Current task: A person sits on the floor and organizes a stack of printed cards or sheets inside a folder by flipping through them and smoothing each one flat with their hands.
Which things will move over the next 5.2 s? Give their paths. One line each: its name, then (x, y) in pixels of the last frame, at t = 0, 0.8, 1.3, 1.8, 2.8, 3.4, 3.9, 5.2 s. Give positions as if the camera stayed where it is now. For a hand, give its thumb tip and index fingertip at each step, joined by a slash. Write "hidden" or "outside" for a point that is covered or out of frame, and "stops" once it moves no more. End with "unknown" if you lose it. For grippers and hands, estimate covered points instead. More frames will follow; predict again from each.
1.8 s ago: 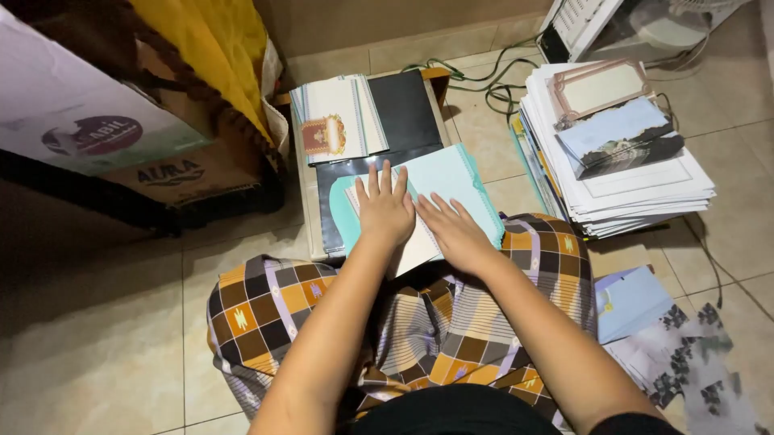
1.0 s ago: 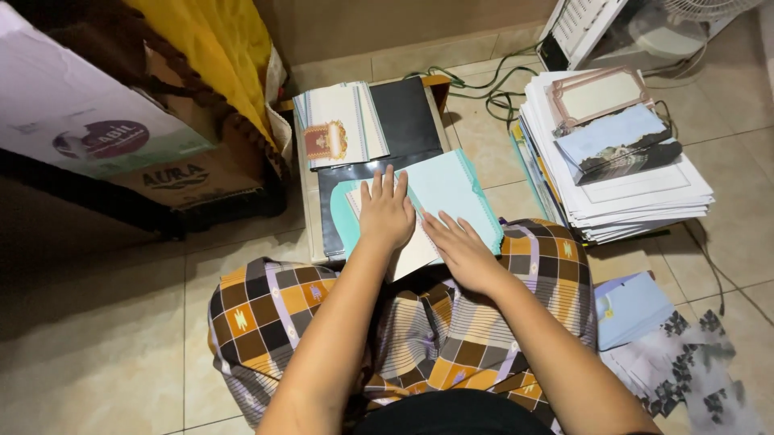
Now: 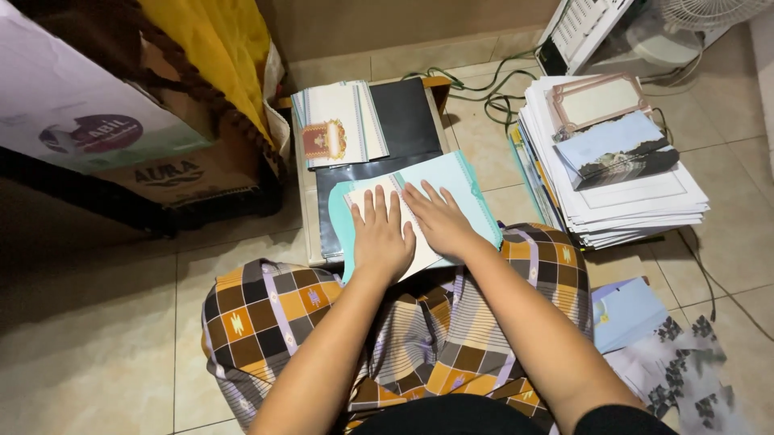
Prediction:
cream folded card with red and gold ornament: (392, 227) (394, 228) (398, 235) (394, 227) (405, 239) (400, 228) (400, 227) (413, 228)
left hand: (408, 225)/(393, 195) (409, 225)/(399, 194) (410, 200)/(405, 177) (409, 224)/(404, 195) (415, 204)/(407, 180) (406, 216)/(403, 188) stops
right hand: (418, 213)/(401, 192) (425, 220)/(408, 199) (435, 237)/(423, 212) (427, 229)/(410, 206) (441, 242)/(422, 221) (431, 226)/(411, 202) (419, 204)/(403, 183) (442, 251)/(448, 219)

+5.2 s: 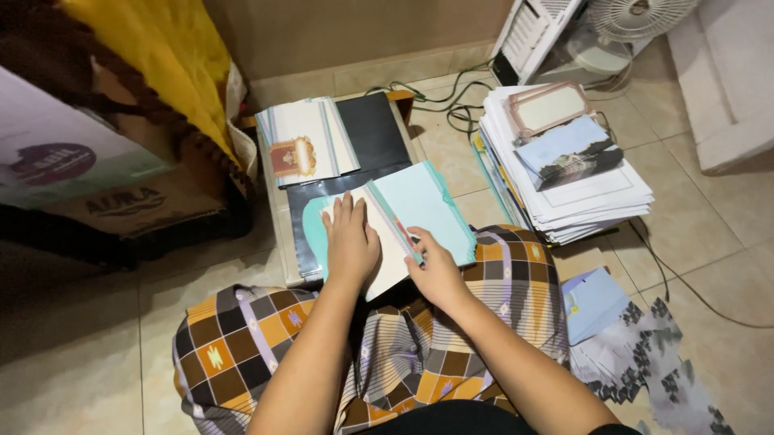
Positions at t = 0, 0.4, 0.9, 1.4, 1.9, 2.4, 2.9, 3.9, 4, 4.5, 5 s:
cream folded card with red and gold ornament: (377, 242) (366, 202) (341, 195) (301, 142) stops
stack of turquoise unfolded sheets: (404, 220) (404, 220) (404, 220) (337, 247) (383, 236) (387, 235) (384, 234) (375, 212) (373, 214) (372, 221) (370, 227)
left hand: (366, 227)/(361, 200) (375, 224)/(377, 224) (329, 211)/(328, 206) (289, 218)/(287, 203) (372, 230)/(370, 209) (350, 219)/(331, 199) (330, 216)/(299, 195) (309, 223)/(286, 188) (317, 222)/(315, 197) (302, 236)/(296, 212) (310, 227)/(300, 216)
right hand: (407, 262)/(410, 231) (379, 265)/(368, 252) (380, 229)/(381, 204) (334, 160)/(344, 136) (443, 225)/(460, 205) (444, 247)/(459, 229) (446, 224)/(450, 219) (440, 219)/(477, 184) (438, 209)/(470, 171) (448, 212)/(454, 189) (440, 223)/(441, 200)

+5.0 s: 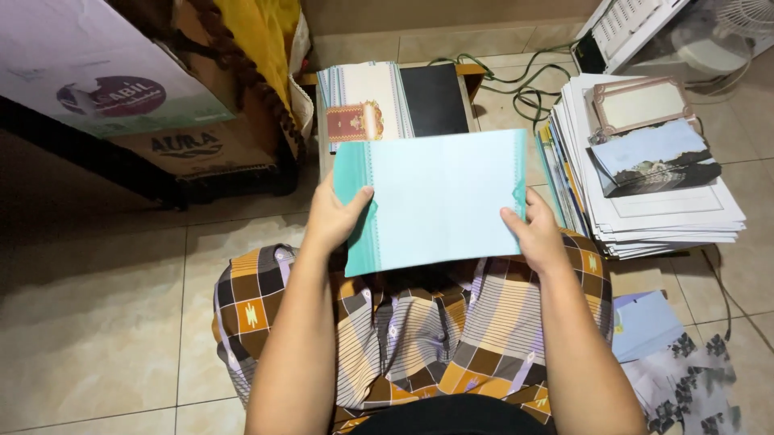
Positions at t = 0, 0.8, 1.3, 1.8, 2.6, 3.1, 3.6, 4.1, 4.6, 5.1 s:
stack of turquoise unfolded sheets: (433, 202) (446, 211) (466, 207) stops
cream and turquoise card with red ornament: hidden (446, 210) (450, 207) (439, 209) (435, 206) (419, 214) (414, 219) stops
left hand: (371, 191)/(360, 178) (450, 217)/(457, 195) (450, 210)/(451, 197) (426, 182)/(437, 185) (421, 192)/(420, 171) (427, 197)/(425, 166) (439, 214)/(448, 187) (439, 197)/(444, 169) (434, 190)/(428, 161) (436, 194)/(430, 166)
right hand: (504, 209)/(508, 185) (506, 210)/(512, 205) (517, 205)/(516, 192) (470, 227)/(452, 212) (452, 258)/(443, 232) (452, 222)/(454, 194) (461, 223)/(448, 198) (460, 231)/(449, 203) (463, 236)/(448, 207) (460, 227)/(445, 198)

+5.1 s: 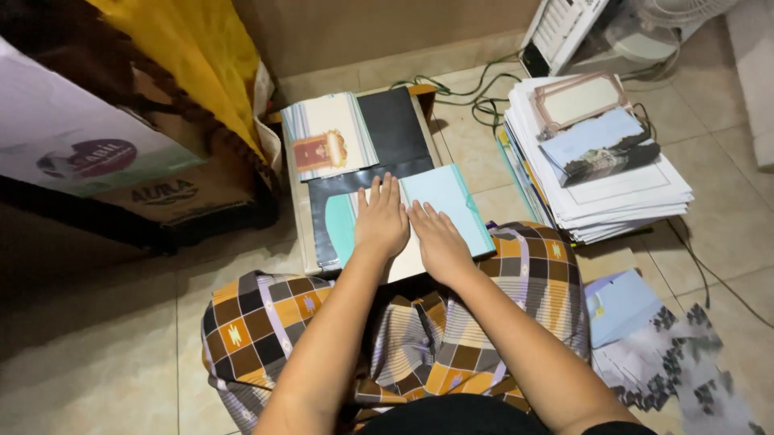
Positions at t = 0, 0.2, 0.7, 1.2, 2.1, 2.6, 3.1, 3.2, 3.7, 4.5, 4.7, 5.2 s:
left hand: (401, 206)/(393, 181) (416, 246)/(416, 214) (367, 367)/(354, 375) (406, 204)/(404, 181) (399, 205)/(389, 182) (400, 203)/(389, 181) (399, 204)/(389, 181) (400, 204)/(390, 181) (399, 202)/(390, 180) (401, 204)/(397, 180) (400, 204)/(397, 181) (403, 197)/(404, 176)
right hand: (426, 234)/(410, 208) (426, 237)/(411, 210) (422, 237)/(416, 210) (430, 233)/(414, 208) (413, 205)/(401, 183) (418, 226)/(412, 201) (421, 234)/(408, 209) (422, 226)/(406, 203) (428, 239)/(415, 214) (429, 239)/(416, 213) (415, 206)/(405, 183) (431, 243)/(421, 217)

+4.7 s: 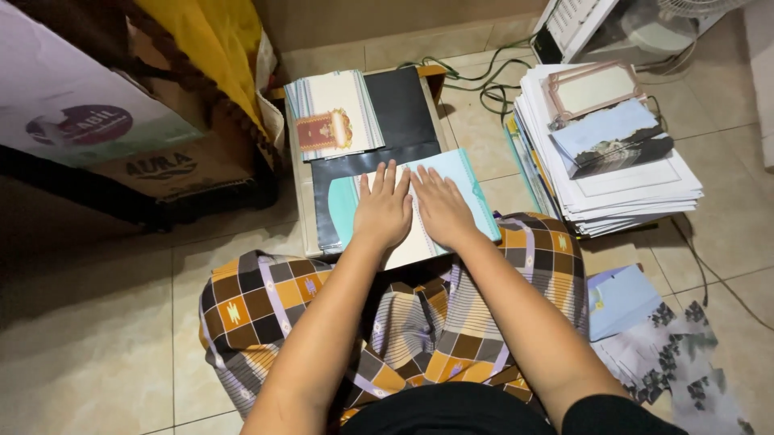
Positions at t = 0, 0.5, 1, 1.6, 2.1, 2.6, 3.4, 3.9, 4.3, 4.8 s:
cream and turquoise card with red ornament: (386, 220) (390, 226) (390, 224) (389, 223) (389, 222) (396, 219) (428, 221) (406, 216) (392, 221) (392, 223)
left hand: (407, 195)/(405, 172) (410, 189)/(412, 167) (407, 183)/(401, 163) (407, 182)/(400, 167) (406, 181)/(399, 165) (402, 176)/(404, 171) (433, 208)/(440, 211) (389, 205)/(365, 160) (412, 206)/(412, 176) (409, 211)/(406, 185)
right hand: (422, 198)/(413, 174) (438, 236)/(429, 209) (441, 247)/(428, 219) (434, 238)/(425, 211) (420, 190)/(414, 168) (433, 238)/(433, 208) (467, 225)/(467, 210) (449, 223)/(448, 204) (442, 241)/(425, 230) (444, 243)/(421, 217)

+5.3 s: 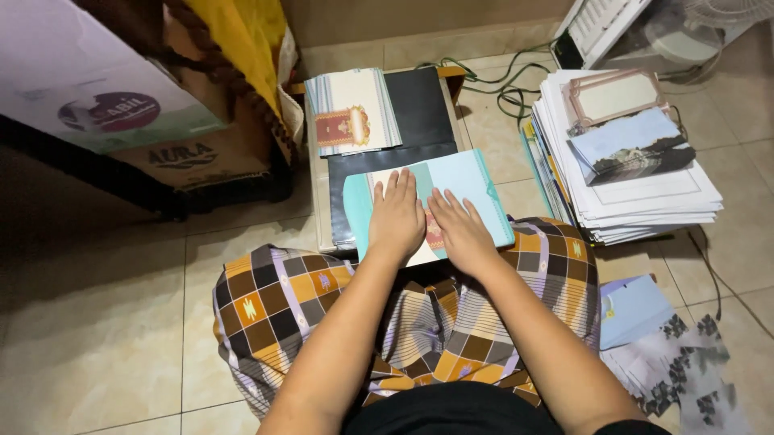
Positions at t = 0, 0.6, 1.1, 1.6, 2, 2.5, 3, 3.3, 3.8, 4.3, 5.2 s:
left hand: (417, 203)/(411, 177) (415, 205)/(410, 177) (416, 207)/(410, 178) (416, 205)/(412, 175) (416, 206)/(412, 177) (418, 206)/(412, 180) (419, 204)/(413, 180) (420, 203)/(413, 179) (429, 189)/(425, 166) (423, 201)/(423, 176) (422, 201)/(422, 175)
right hand: (445, 222)/(427, 197) (439, 202)/(423, 176) (435, 183)/(428, 159) (446, 227)/(440, 200) (433, 185)/(426, 161) (438, 206)/(426, 181) (448, 227)/(428, 202) (439, 206)/(428, 178) (442, 222)/(434, 195) (447, 219)/(434, 194) (438, 190)/(428, 168)

